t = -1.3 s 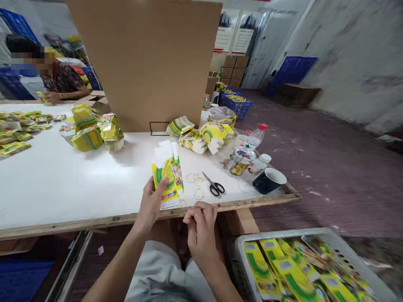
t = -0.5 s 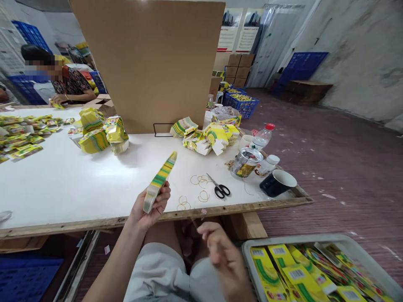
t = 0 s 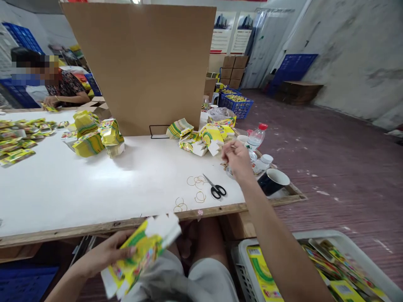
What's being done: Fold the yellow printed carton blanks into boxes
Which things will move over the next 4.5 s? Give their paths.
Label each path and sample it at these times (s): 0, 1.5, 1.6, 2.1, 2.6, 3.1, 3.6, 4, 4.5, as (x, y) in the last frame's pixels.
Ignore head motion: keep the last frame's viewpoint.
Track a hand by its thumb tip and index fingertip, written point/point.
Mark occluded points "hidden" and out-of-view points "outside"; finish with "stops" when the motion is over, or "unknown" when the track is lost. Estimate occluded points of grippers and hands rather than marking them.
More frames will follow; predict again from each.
stack of yellow carton blanks: (140, 253) (169, 191) stops
yellow printed carton: hidden (186, 240) (187, 233) (195, 260) (196, 244) (200, 252) (288, 278) stops
left hand: (140, 244)/(146, 233) (185, 222)/(192, 224) (186, 221)/(194, 224) (195, 259)/(194, 233) (195, 244)/(200, 225) (202, 249)/(204, 225) (163, 198)/(161, 190) (161, 197)/(161, 198) (160, 195)/(160, 197)
right hand: (222, 141)/(225, 150) (195, 226)/(200, 213) (195, 228)/(197, 220) (208, 240)/(204, 237) (215, 235)/(205, 229) (202, 236)/(199, 219) (270, 270)/(270, 259) (203, 227)/(198, 226) (190, 211)/(184, 209)

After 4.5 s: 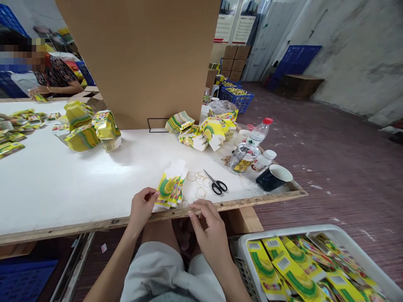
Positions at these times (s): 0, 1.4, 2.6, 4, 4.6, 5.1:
yellow printed carton: (169, 185) (201, 247) hidden (296, 279) stops
yellow printed carton: hidden hidden (173, 183) (206, 265) (205, 249) (212, 254)
left hand: (160, 192)/(160, 194) (197, 250)/(196, 215) (172, 193)/(168, 183) (204, 254)/(202, 233) (202, 241)/(207, 221) (209, 243)/(208, 222)
right hand: (192, 209)/(187, 207) (208, 225)/(206, 230) unknown

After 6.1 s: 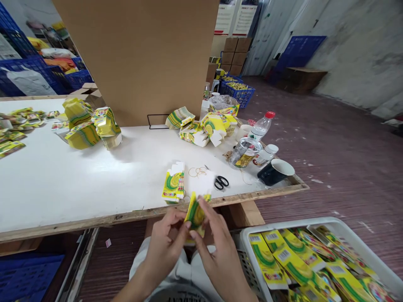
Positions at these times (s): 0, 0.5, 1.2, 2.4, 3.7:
yellow printed carton: (198, 212) (202, 239) (213, 253) (290, 268) (295, 264)
yellow printed carton: hidden hidden hidden (174, 180) (214, 257)
left hand: (187, 217)/(187, 218) (201, 231)/(210, 227) (210, 253)/(208, 219) (170, 188)/(164, 178) (208, 255)/(210, 232)
right hand: (200, 228)/(202, 203) (213, 234)/(217, 218) (224, 228)/(219, 222) (272, 258)/(273, 245) (224, 241)/(216, 233)

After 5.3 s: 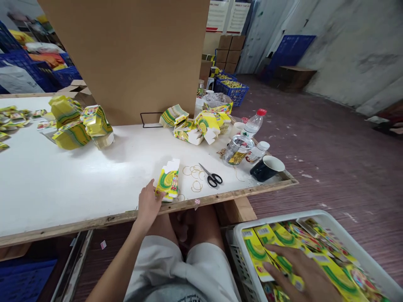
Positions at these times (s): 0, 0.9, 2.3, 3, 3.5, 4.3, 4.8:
yellow printed carton: (167, 179) (212, 227) (201, 238) (226, 220) hidden hidden hidden
yellow printed carton: hidden hidden hidden hidden hidden (168, 178) (176, 213)
left hand: (164, 190)/(158, 179) (201, 245)/(210, 233) (198, 235)/(197, 214) (203, 219)/(201, 199) (193, 220)/(192, 213) (163, 210)/(173, 214) (166, 206)/(185, 207)
right hand: (269, 260)/(266, 246) (207, 231)/(211, 222) (216, 225)/(206, 217) (234, 205)/(227, 197) (237, 225)/(234, 219) (165, 191)/(167, 198) (169, 250)/(166, 250)

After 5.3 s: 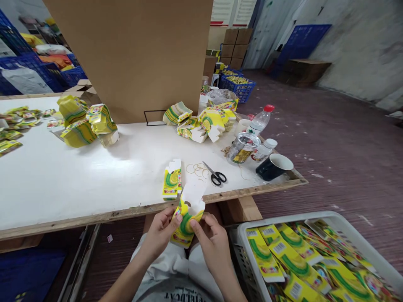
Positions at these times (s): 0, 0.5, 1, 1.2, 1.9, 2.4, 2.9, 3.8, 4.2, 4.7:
yellow printed carton: (187, 218) (191, 218) (193, 244) (196, 240) (196, 240) (289, 260) stops
yellow printed carton: hidden hidden hidden hidden hidden (173, 176) (200, 212) (201, 229) (201, 244) (199, 238)
left hand: (183, 215)/(189, 208) (187, 219)/(186, 207) (190, 246)/(191, 220) (192, 240)/(189, 205) (196, 235)/(194, 211) (167, 187)/(165, 181) (192, 229)/(190, 234) (196, 229)/(190, 200) (200, 246)/(200, 209) (199, 235)/(204, 213)
right hand: (191, 219)/(189, 220) (195, 219)/(196, 210) (204, 222)/(202, 228) (207, 217)/(204, 204) (198, 220)/(197, 211) (269, 254)/(268, 247) (203, 219)/(204, 198) (211, 225)/(213, 206) (216, 223)/(214, 213) (203, 227)/(204, 213)

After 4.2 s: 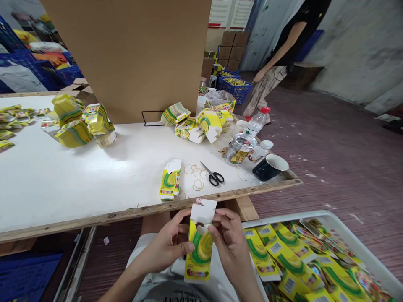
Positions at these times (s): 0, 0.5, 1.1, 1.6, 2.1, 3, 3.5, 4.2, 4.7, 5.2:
yellow printed carton: (200, 246) (198, 239) (234, 249) hidden hidden hidden hidden hidden hidden hidden
yellow printed carton: hidden hidden hidden (165, 182) (181, 197) (228, 244) (212, 276) (207, 235) (209, 253) (206, 245)
left hand: (198, 247)/(198, 210) (197, 237)/(202, 214) (200, 217)/(199, 200) (162, 189)/(161, 189) (174, 211)/(170, 204) (214, 254)/(213, 255) (211, 254)/(220, 253) (206, 236)/(201, 213) (207, 250)/(203, 217) (204, 238)/(208, 220)
right hand: (214, 224)/(212, 214) (201, 228)/(202, 214) (238, 231)/(231, 224) (220, 219)/(217, 212) (249, 289)/(246, 271) (232, 257)/(245, 233) (217, 249)/(215, 240) (220, 232)/(218, 232) (218, 233)/(214, 234) (213, 233)/(211, 221)

